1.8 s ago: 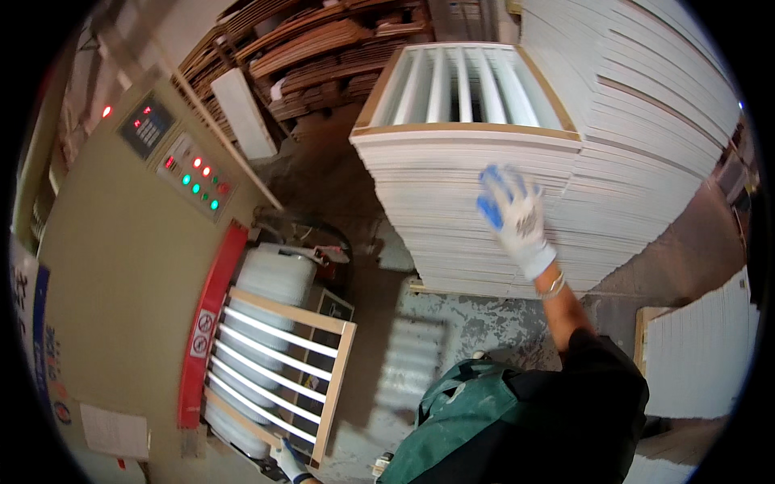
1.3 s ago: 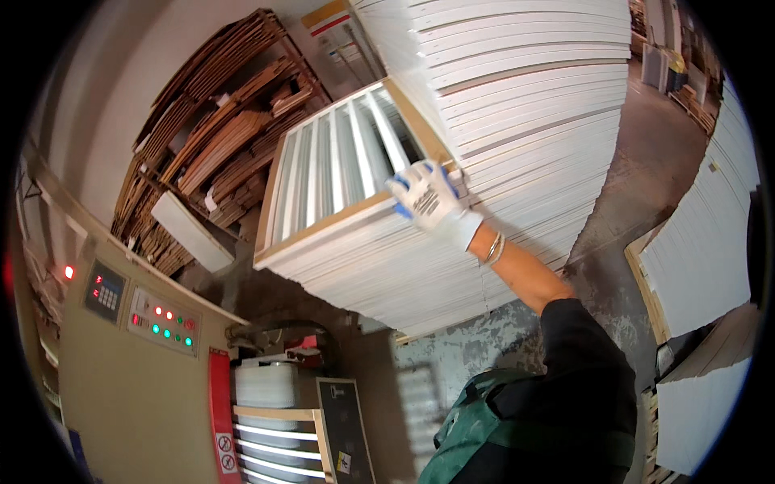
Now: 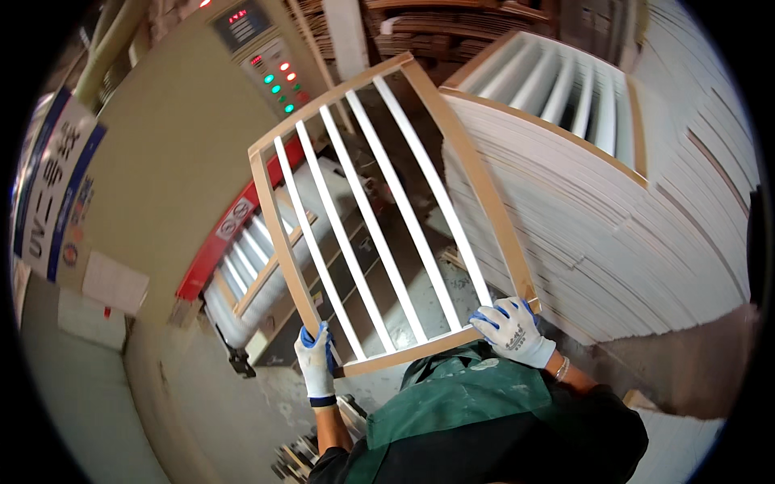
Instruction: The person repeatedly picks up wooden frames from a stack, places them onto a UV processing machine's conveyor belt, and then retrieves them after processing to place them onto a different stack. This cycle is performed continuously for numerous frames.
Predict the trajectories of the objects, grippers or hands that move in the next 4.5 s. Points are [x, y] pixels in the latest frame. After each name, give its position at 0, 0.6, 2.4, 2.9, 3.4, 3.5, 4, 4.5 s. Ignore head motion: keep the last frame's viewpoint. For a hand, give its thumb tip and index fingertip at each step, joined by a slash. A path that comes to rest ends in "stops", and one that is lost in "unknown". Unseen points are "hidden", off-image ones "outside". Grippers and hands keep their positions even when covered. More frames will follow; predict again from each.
wooden frame with white slats: [381, 212] [366, 272] [363, 187] stops
wooden frame with white slats: [559, 91] [559, 91] [580, 73] [595, 90] [557, 131] [560, 124] [494, 147] [449, 253]
left hand: [327, 325]/[327, 328] [356, 372]/[360, 376] [313, 299]/[309, 299] [382, 183]/[384, 180] [421, 158]/[431, 163] [416, 163]/[418, 168] [411, 248]/[409, 257] [428, 357]/[431, 363]
right hand: [487, 328]/[476, 317] [471, 313]/[456, 307] [605, 152]/[623, 129] [587, 161]/[590, 140] [554, 251]/[559, 232] [553, 261]/[557, 242] [558, 283]/[550, 265] [544, 292]/[531, 285]

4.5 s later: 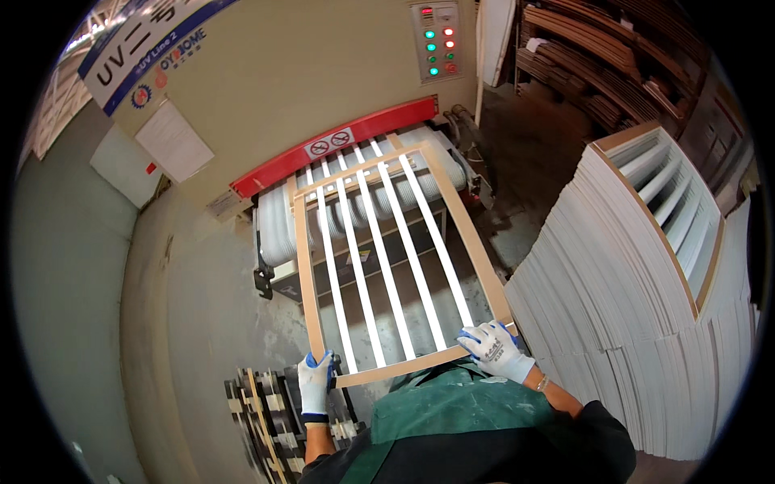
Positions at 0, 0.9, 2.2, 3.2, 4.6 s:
wooden frame with white slats: [387, 260] [390, 276] [461, 320] stops
wooden frame with white slats: [664, 200] [664, 200] [718, 287] [655, 327] [466, 378]
left hand: [329, 353]/[330, 360] [345, 359]/[344, 368] [364, 289]/[360, 282] [548, 349]/[544, 354] [402, 460]/[403, 463]
right hand: [474, 355]/[462, 340] [476, 345]/[467, 330] [686, 376]/[705, 364] [564, 475]/[579, 462] [522, 462]/[520, 451]

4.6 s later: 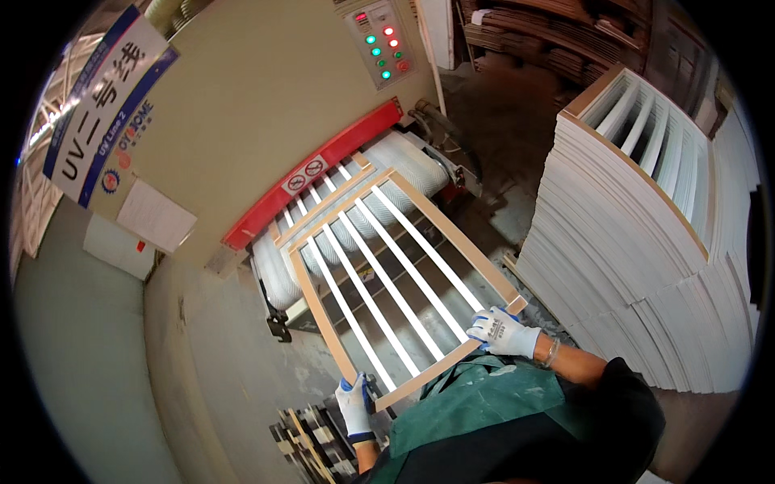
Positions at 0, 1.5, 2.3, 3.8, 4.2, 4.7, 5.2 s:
wooden frame with white slats: [387, 281] [363, 247] [355, 207] [355, 207] [355, 207] [355, 207] hidden
wooden frame with white slats: [648, 145] [691, 170] [697, 205] [414, 331] [386, 333] [353, 305] [376, 269]
left hand: [361, 375]/[364, 379] [331, 317]/[329, 317] [472, 209]/[479, 202] [384, 412]/[384, 419] [369, 404]/[369, 408] [353, 373]/[353, 380] [340, 345]/[339, 353]
right hand: [481, 347]/[471, 335] [676, 252]/[699, 236] [643, 307]/[658, 284] [506, 403]/[488, 385] [482, 401]/[466, 377] [461, 370]/[449, 345] [481, 353]/[480, 328]

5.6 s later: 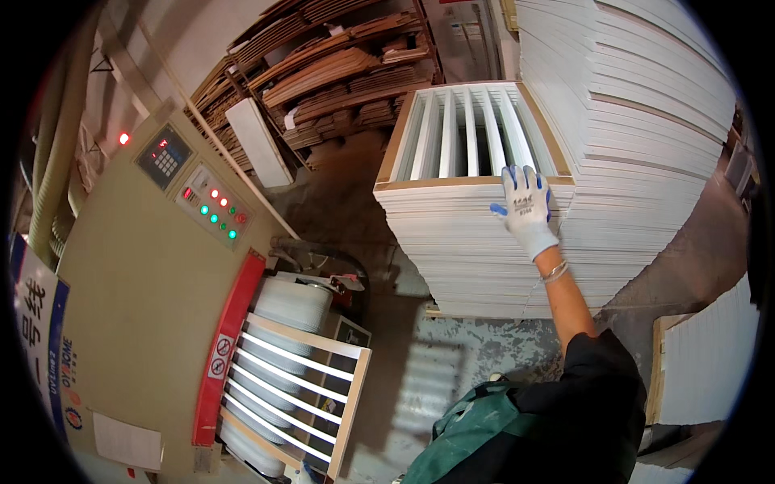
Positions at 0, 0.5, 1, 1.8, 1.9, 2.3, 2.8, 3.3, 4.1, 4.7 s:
wooden frame with white slats: [291, 393] [281, 377] [281, 377] [281, 377] [281, 377] [281, 377] [281, 377] [281, 377] hidden hidden
wooden frame with white slats: [470, 133] [468, 136] [447, 177] [381, 283] [373, 320] [369, 391] [339, 403] [314, 398] [298, 383] [304, 344]
left hand: [301, 456]/[301, 459] [297, 411]/[285, 410] [320, 303]/[344, 294] [376, 409]/[376, 416] [388, 432]/[389, 437] [413, 474]/[413, 474] [385, 481]/outside [359, 472]/[365, 477] [313, 456]/[318, 460] [331, 355]/[318, 350]
right hand: [495, 207]/[506, 169] [501, 198]/[504, 180] [509, 222]/[499, 208] [481, 332]/[463, 326] [480, 346]/[460, 343] [467, 382]/[447, 385] [438, 401]/[414, 401] [414, 395]/[390, 394] [487, 218]/[494, 191] [509, 205]/[519, 183]

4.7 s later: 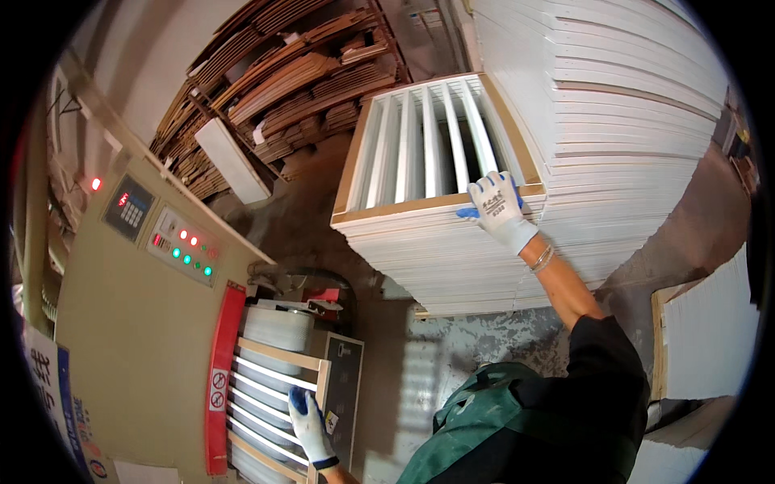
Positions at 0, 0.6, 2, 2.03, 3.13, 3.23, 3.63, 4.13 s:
wooden frame with white slats: [430, 145] [416, 196] [398, 396] [399, 396] [386, 395] [375, 391] [361, 393] [404, 361]
wooden frame with white slats: hidden [463, 155] [463, 155] [463, 155] [463, 155] [463, 155] [463, 155] [521, 120]
left hand: [308, 395]/[296, 389] [279, 292]/[286, 285] [469, 458]/[467, 463] [469, 457]/[467, 462] [435, 452]/[432, 461] [429, 455]/[426, 464] [405, 461]/[408, 464] [405, 380]/[383, 387]
right hand: [469, 218]/[477, 192] [454, 308]/[452, 278] [492, 362]/[467, 369] [492, 362]/[467, 368] [479, 350]/[463, 349] [482, 338]/[466, 335] [521, 196]/[523, 171] [547, 175]/[549, 163]

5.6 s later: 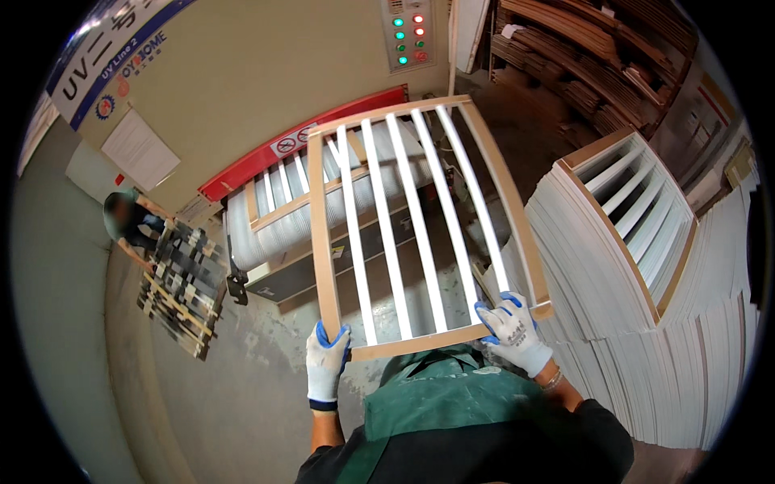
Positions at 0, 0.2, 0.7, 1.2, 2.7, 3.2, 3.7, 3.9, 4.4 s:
wooden frame with white slats: [418, 224] [391, 249] [378, 272] [379, 276] [419, 283] stops
wooden frame with white slats: [636, 206] [636, 206] [636, 206] [636, 206] [667, 248] [630, 287] [584, 277] [537, 283] [463, 362]
left hand: [348, 329]/[342, 332] [338, 362]/[335, 366] [340, 374]/[338, 381] [338, 372]/[335, 378] [434, 285]/[422, 264] [557, 273]/[550, 263] [479, 349]/[467, 343] [442, 398]/[431, 392] [428, 475]/[416, 475]
right hand: [485, 341]/[479, 308] [470, 348]/[457, 320] [457, 350]/[443, 324] [449, 348]/[437, 324] [652, 348]/[655, 349] [591, 423]/[606, 411] [566, 435]/[581, 417] [561, 435]/[569, 418] [546, 438]/[545, 420]

